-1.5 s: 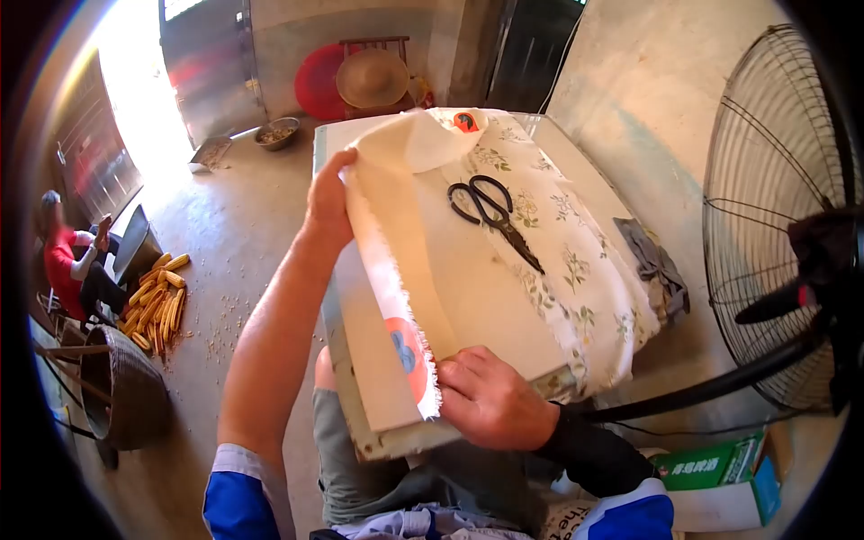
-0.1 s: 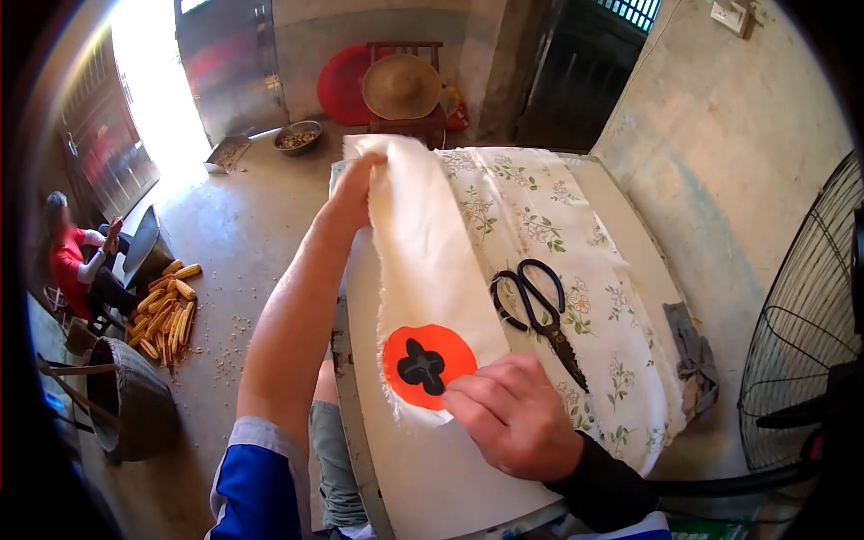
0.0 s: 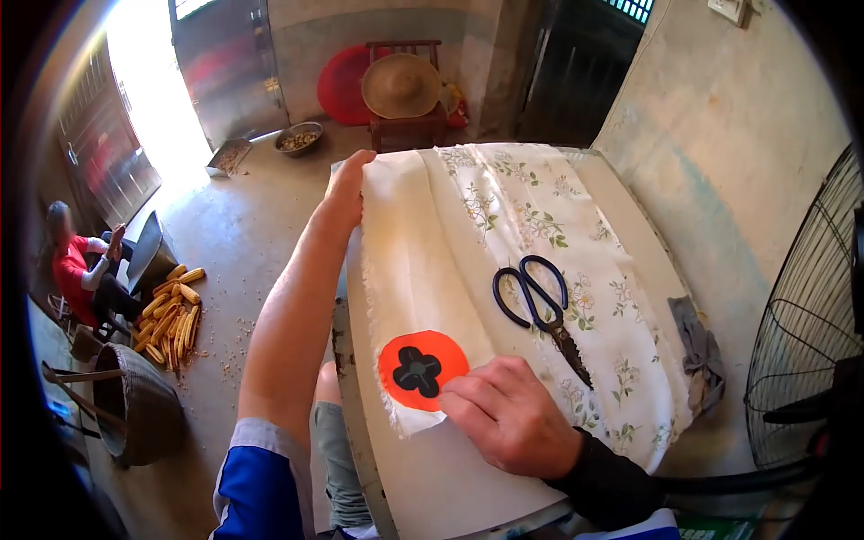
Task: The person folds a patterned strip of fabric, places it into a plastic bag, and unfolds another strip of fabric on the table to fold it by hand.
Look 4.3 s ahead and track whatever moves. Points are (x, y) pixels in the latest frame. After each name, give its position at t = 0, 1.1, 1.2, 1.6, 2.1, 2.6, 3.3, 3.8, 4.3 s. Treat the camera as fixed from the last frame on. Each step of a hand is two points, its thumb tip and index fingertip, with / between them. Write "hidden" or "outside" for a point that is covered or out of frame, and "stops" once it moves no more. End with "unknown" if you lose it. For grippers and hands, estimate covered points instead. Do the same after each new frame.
cream fabric strip with orange persimmon prints: (409, 256) (423, 290) (423, 291) (418, 300) (411, 312) (422, 340) (418, 351) (414, 351) (431, 360)
left hand: (373, 152)/(384, 162) (402, 352)/(403, 327) (406, 358)/(409, 334) (421, 427)/(422, 381) (402, 435)/(422, 414) (406, 458)/(422, 445) (400, 465)/(408, 455) (402, 463)/(405, 447) (418, 491)/(428, 471)
right hand: (462, 417)/(453, 401) (435, 436)/(429, 402) (449, 438)/(442, 387) (464, 417)/(461, 405) (463, 445)/(453, 424) (514, 433)/(499, 410) (506, 437)/(502, 398) (508, 432)/(485, 419) (528, 461)/(502, 458)

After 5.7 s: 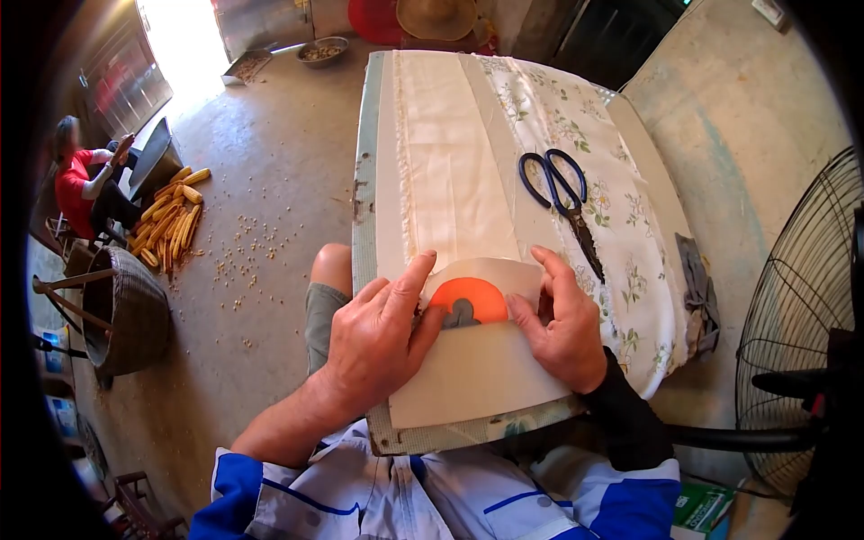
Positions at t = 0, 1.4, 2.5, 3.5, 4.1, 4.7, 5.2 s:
cream fabric strip with orange persimmon prints: (452, 192) (449, 183) (453, 190) (454, 192) (455, 191) (455, 188) (451, 215)
left hand: (434, 310)/(429, 252) (495, 400)/(488, 309) (483, 414)/(465, 326) (469, 437)/(460, 342) (458, 361)/(464, 319) (449, 324)/(453, 318) (433, 377)/(444, 353)
right hand: (511, 305)/(536, 252) (514, 303)/(540, 254) (451, 424)/(464, 329) (492, 423)/(522, 327) (531, 330)/(527, 308) (528, 316)/(524, 293) (533, 352)/(524, 338)

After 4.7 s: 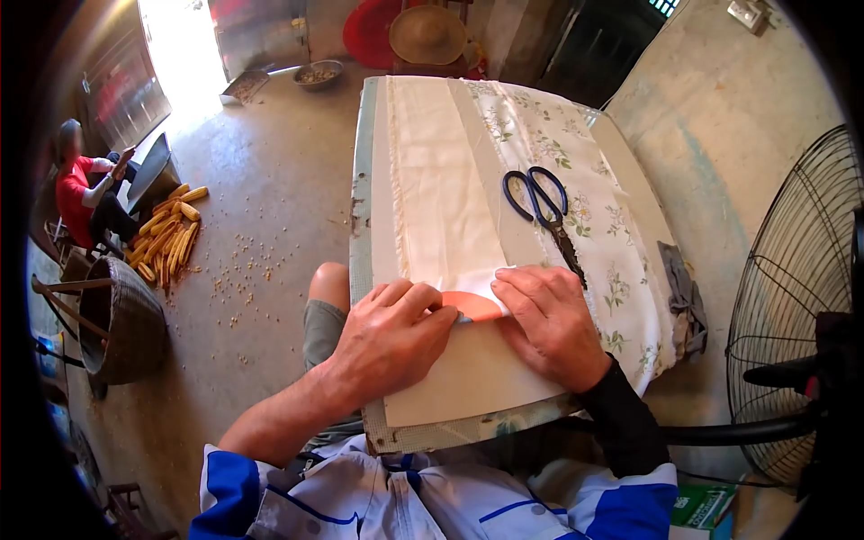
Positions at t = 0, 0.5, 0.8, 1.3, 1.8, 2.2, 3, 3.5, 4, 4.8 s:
cream fabric strip with orange persimmon prints: (443, 202) (440, 227) (440, 219) (437, 213) (437, 212) (434, 209) (435, 206) (438, 208) stops
left hand: (440, 327)/(443, 320) (425, 377)/(436, 352) (409, 354)/(416, 327) (408, 324)/(389, 269) (407, 321)/(394, 271) (407, 321)/(394, 292) (410, 322)/(409, 318) (409, 325)/(407, 322) (495, 404)/(483, 296) (451, 413)/(433, 306)
right hand: (513, 318)/(507, 296) (520, 354)/(509, 338) (513, 337)/(506, 310) (500, 319)/(523, 265) (497, 321)/(523, 265) (497, 321)/(521, 269) (430, 406)/(440, 317) (453, 397)/(475, 296) (457, 384)/(475, 295) (428, 450)/(446, 350)

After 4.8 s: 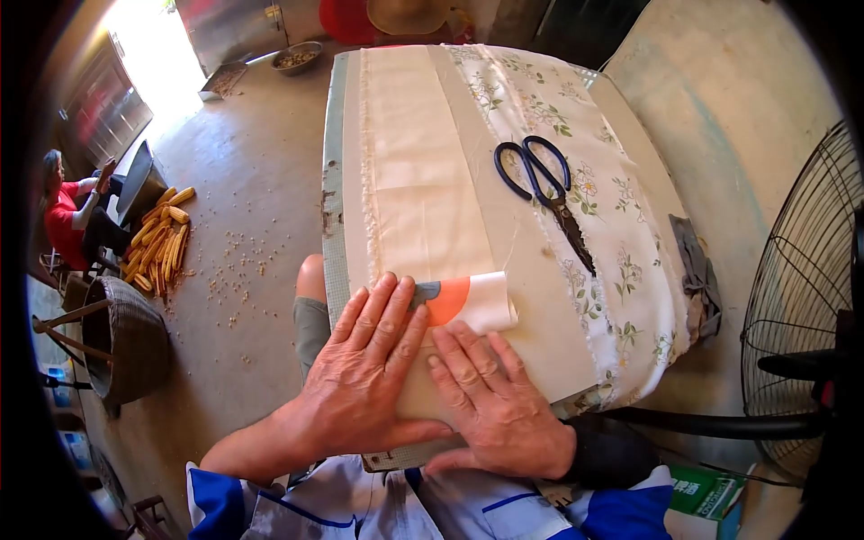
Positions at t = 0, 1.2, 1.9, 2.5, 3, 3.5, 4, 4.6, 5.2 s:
cream fabric strip with orange persimmon prints: (421, 196) (413, 194) (414, 226) (408, 210) (410, 203) (413, 203) (407, 198) (414, 193) (408, 197)
left hand: (446, 427)/(419, 311) (417, 343)/(419, 298) (409, 391)/(419, 366) (381, 354)/(374, 330) (376, 340)/(357, 286) (381, 340)/(376, 322) (384, 342)/(379, 340) (386, 344)/(384, 339) (496, 407)/(490, 337)
right hand: (423, 468)/(437, 360) (496, 336)/(491, 318) (506, 365)/(492, 346) (500, 329)/(504, 284) (490, 320)/(516, 253) (497, 317)/(522, 254) (500, 319)/(509, 268) (396, 425)/(403, 312) (443, 385)/(455, 290)

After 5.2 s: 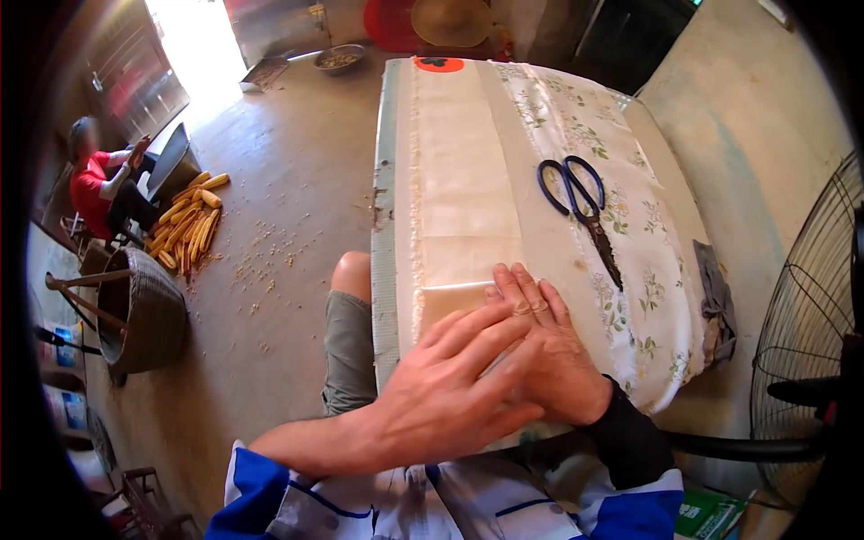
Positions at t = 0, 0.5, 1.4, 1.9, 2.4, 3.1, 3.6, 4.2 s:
cream fabric strip with orange persimmon prints: (462, 200) (460, 197) (461, 195) (463, 222) (460, 203) stops
left hand: (527, 402)/(530, 333) (485, 393)/(449, 293) (437, 326)/(449, 290) (426, 378)/(443, 343) (419, 333)/(404, 282) (419, 326)/(422, 301) (428, 328)/(429, 318) (458, 352)/(459, 326)
right hand: (474, 382)/(494, 291) (470, 384)/(494, 291) (516, 323)/(517, 308) (535, 359)/(524, 339) (524, 322)/(540, 272) (521, 320)/(551, 260) (433, 409)/(449, 306) (471, 388)/(501, 284)

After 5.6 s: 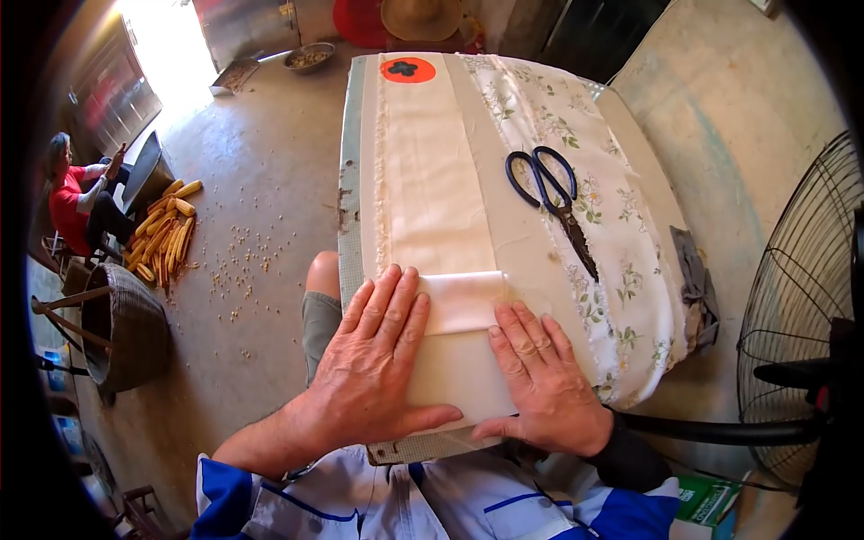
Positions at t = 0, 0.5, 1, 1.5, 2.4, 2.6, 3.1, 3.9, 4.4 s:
left hand: (453, 411)/(419, 296) (432, 351)/(415, 290) (414, 355)/(425, 328) (389, 352)/(392, 320) (393, 321)/(363, 268) (394, 323)/(372, 279) (398, 322)/(396, 314) (449, 376)/(440, 330) (444, 390)/(404, 286)
right hand: (471, 433)/(498, 330) (484, 332)/(480, 313) (501, 335)/(488, 313) (507, 326)/(495, 297) (488, 305)/(517, 239) (487, 301)/(517, 238) (446, 361)/(463, 281) (445, 372)/(467, 274) (444, 377)/(465, 275)

